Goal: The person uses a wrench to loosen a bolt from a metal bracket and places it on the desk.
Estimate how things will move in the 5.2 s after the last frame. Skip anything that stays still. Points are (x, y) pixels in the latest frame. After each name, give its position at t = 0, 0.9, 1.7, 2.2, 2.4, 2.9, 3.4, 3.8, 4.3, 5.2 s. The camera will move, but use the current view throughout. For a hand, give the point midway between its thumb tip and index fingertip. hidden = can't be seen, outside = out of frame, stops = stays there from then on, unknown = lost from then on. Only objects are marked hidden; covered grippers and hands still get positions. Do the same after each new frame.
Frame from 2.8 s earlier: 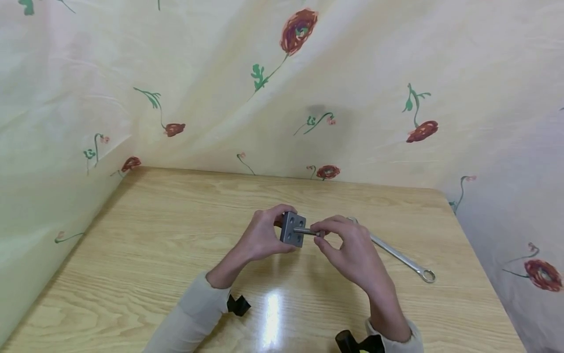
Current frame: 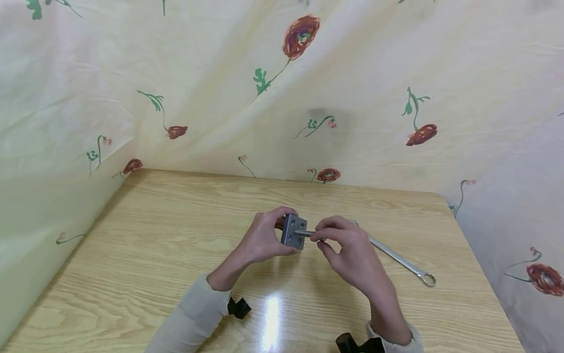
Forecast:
right hand: (324, 243) (325, 233) (328, 228) (326, 236) (328, 240) (329, 226) (326, 236) (327, 237) (329, 233) (327, 229)

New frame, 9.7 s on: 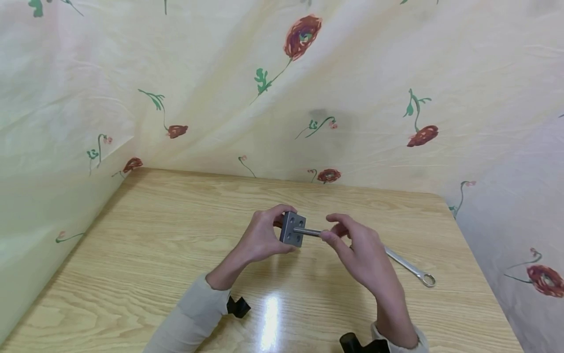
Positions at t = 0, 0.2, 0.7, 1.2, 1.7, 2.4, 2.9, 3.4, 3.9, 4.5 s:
right hand: (330, 228) (330, 231) (330, 238) (330, 233) (330, 237) (331, 230) (331, 238) (331, 235) (330, 239) (331, 233)

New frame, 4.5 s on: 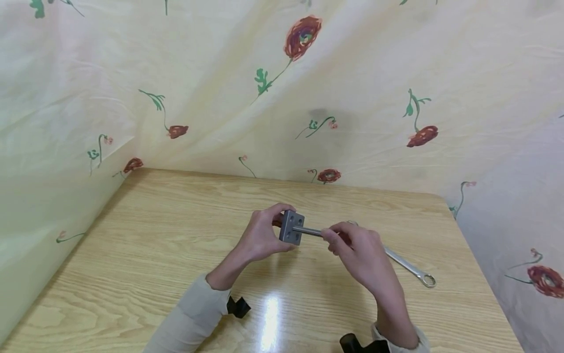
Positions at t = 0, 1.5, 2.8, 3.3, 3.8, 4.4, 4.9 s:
gray metal bracket with holes: (292, 227) (289, 225) (290, 226) (290, 225) (290, 226) (263, 219) (260, 221)
steel hex bolt: (312, 232) (310, 228) (311, 229) (311, 229) (316, 228) (315, 227) (302, 225)
left hand: (305, 229) (302, 227) (303, 228) (304, 227) (302, 228) (274, 222) (271, 224)
right hand: (331, 232) (330, 228) (331, 230) (331, 234) (341, 232) (331, 228) (318, 227)

